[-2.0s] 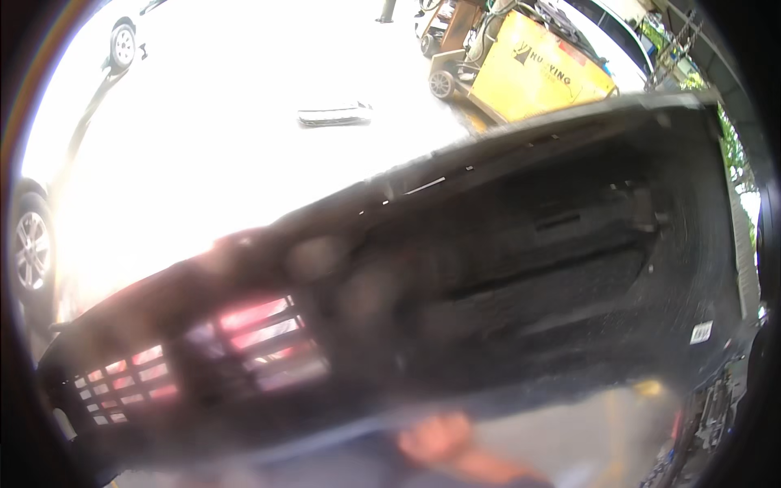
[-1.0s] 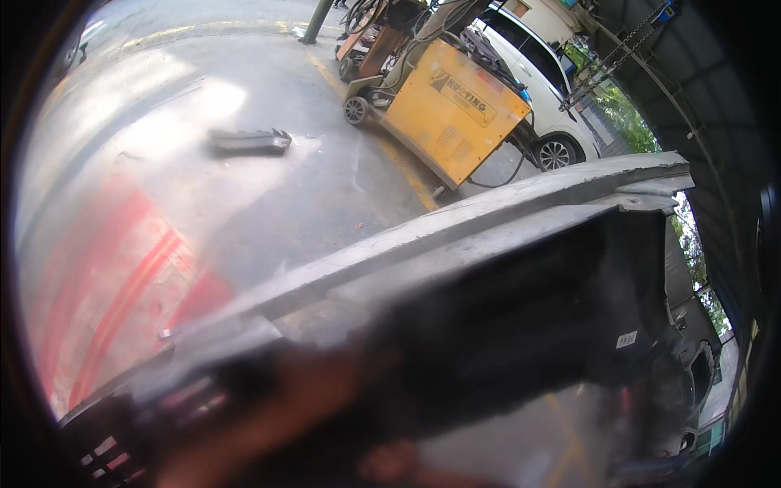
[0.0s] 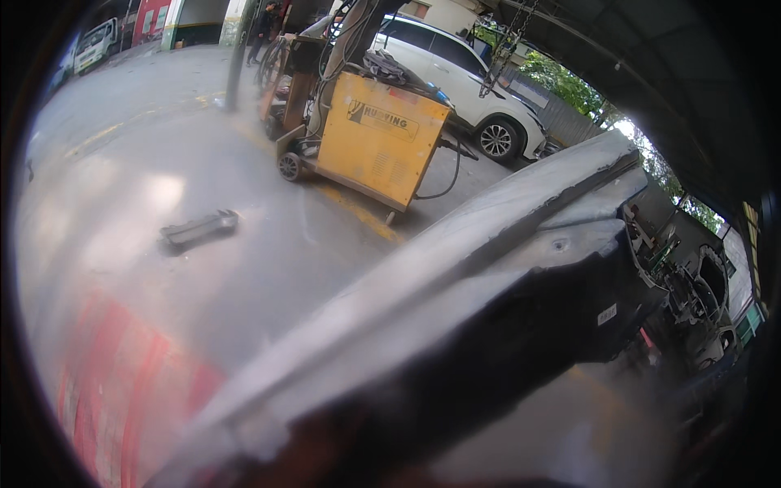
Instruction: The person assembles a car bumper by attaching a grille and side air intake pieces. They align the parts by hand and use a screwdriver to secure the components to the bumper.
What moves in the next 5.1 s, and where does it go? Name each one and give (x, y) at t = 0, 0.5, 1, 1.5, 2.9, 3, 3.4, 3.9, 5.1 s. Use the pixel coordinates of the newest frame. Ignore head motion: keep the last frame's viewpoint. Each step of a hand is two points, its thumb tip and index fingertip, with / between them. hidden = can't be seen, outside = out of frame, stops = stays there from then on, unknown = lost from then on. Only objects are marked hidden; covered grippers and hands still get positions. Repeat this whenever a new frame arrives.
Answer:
silver car bumper with black grille: (384, 372) (387, 375) (382, 361) (264, 395) outside outside outside (249, 470) (258, 487)
left hand: (360, 412)/(314, 373) (365, 414)/(320, 377) (351, 412)/(303, 376) outside unknown
right hand: outside/(381, 487) outside outside (341, 480)/(359, 478) outside/(397, 437) (196, 444)/(245, 326) (207, 353)/(219, 333) (356, 387)/(364, 381) (377, 438)/(372, 408)

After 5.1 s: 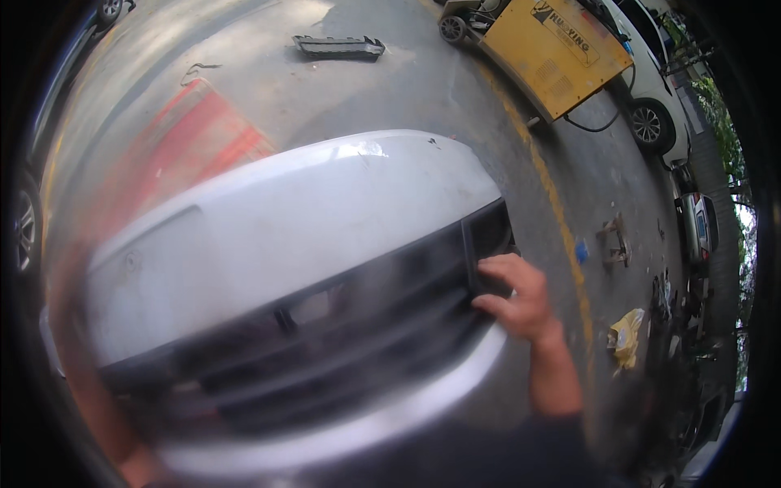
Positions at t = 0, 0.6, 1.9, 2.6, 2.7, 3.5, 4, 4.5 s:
silver car bumper with black grille: (299, 305) (303, 306) (325, 284) (325, 266) (326, 266) (324, 268) (319, 277) (291, 274)
left hand: (83, 240)/(88, 250) (85, 245)/(81, 244) (76, 232)/(81, 236) (82, 227)/(85, 242) (83, 226)/(87, 240) (81, 222)/(84, 235) (67, 268)/(60, 257) (66, 330)/(58, 321)
right hand: (470, 304)/(485, 268) (478, 305)/(486, 273) (486, 305)/(489, 291) (483, 297)/(488, 285) (487, 298)/(490, 286) (476, 300)/(479, 284) (504, 300)/(502, 293) (386, 430)/(394, 390)

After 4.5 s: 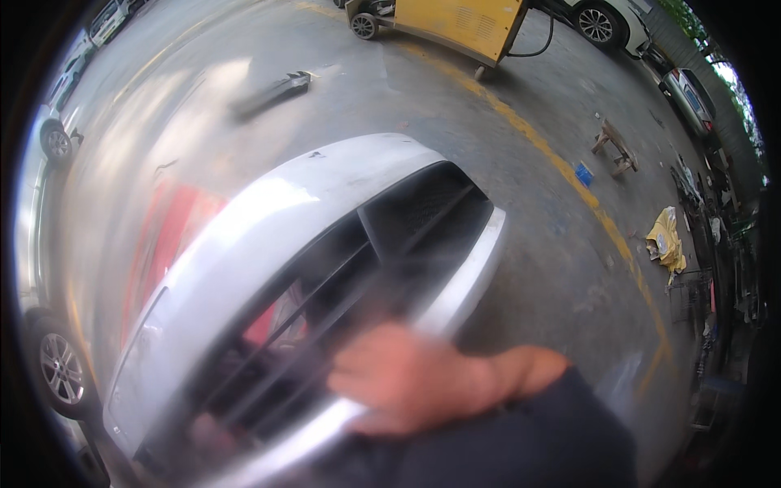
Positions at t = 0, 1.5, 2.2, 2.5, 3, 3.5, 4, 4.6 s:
silver car bumper with black grille: (281, 311) (263, 212) (241, 325) (221, 357) (291, 194) (349, 155) (342, 64) (398, 146)
left hand: (129, 421)/(121, 417) (333, 323)/(353, 281) (315, 460)/(328, 445) (203, 455)/(168, 428) (158, 383)/(121, 363) (213, 387)/(167, 366) (206, 244)/(166, 207) (282, 267)/(264, 236)
right hand: (353, 426)/(346, 387) (540, 153)/(516, 101) (402, 426)/(373, 381) (435, 434)/(389, 403) (378, 410)/(342, 366) (374, 363)/(344, 331) (451, 107)/(425, 89) (481, 201)/(469, 179)

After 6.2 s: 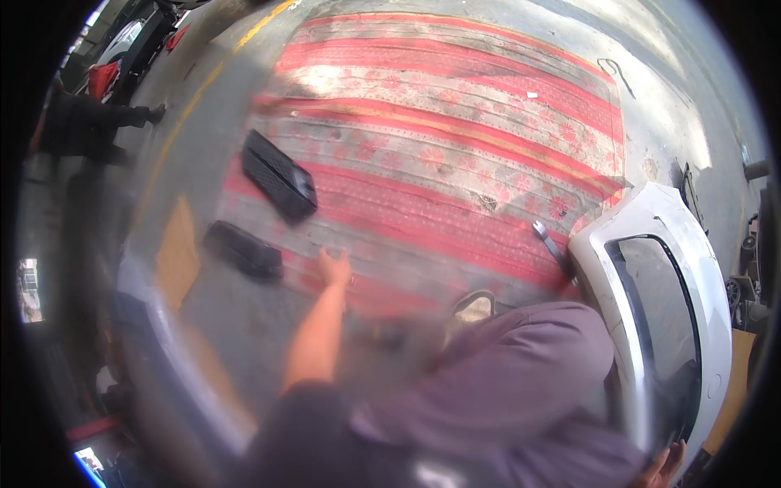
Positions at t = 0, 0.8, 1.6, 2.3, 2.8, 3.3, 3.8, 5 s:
silver car bumper with black grille: (665, 342) (673, 340) (659, 399) (660, 393) stops
black plastic side air intake cover: (278, 177) (300, 188) hidden (632, 266) (578, 237) (601, 266) (653, 305) hidden
left hand: (343, 247)/(325, 248) (340, 214)/(326, 204) unknown
right hand: (667, 452)/(677, 445) (661, 433)/(675, 413) (622, 443)/(638, 434) (590, 468)/(605, 449) (590, 477)/(593, 467) (588, 477)/(591, 463) (590, 450)/(607, 433) (639, 446)/(679, 415)

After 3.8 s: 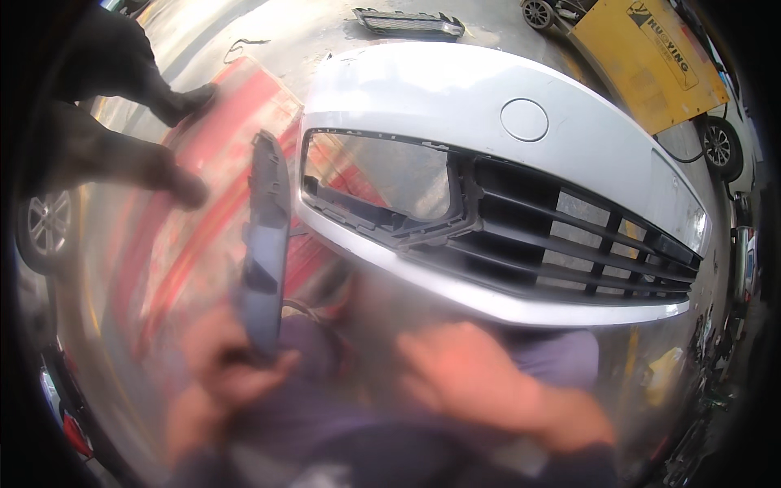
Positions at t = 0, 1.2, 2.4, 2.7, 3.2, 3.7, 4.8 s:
black plastic side air intake cover: (266, 244) (274, 236) (225, 299) (215, 340) (250, 276) (268, 247) (368, 219)
left hand: (295, 356)/(251, 347) (402, 305)/(400, 217) (331, 246)/(328, 233) (271, 263)/(289, 249) (277, 240)/(299, 236) (309, 234)/(317, 215) (335, 271)/(346, 245)
right hand: (410, 384)/(410, 353) (452, 343)/(430, 277) (430, 332)/(431, 297) (409, 372)/(411, 340) (393, 387)/(435, 354) (399, 363)/(450, 341) (419, 317)/(445, 305)

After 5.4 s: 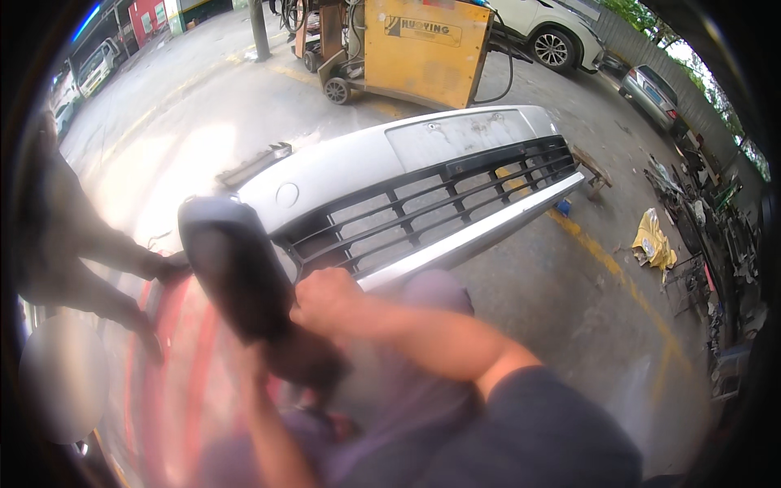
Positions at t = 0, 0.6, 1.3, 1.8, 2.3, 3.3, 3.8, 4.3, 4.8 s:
silver car bumper with black grille: (397, 201) (397, 201) (397, 201) (393, 210) (382, 214) (388, 213) (380, 217) stops
black plastic side air intake cover: (254, 290) (254, 300) (248, 318) (278, 373) (309, 369) stops
left hand: (259, 343)/(257, 330) (261, 350)/(259, 329) (246, 356)/(245, 347) (276, 385)/(281, 376) (289, 321)/(266, 304) (310, 304)/(292, 306) (307, 303)/(290, 304) (296, 301)/(285, 303) (293, 297)/(283, 300)
right hand: (298, 309)/(313, 307) (272, 332)/(309, 315) (339, 250)/(356, 248) (403, 265)/(410, 255) (400, 261)/(404, 254) (409, 226)/(419, 234) (399, 259)/(401, 249) (395, 255)/(398, 253) (403, 213)/(401, 220)

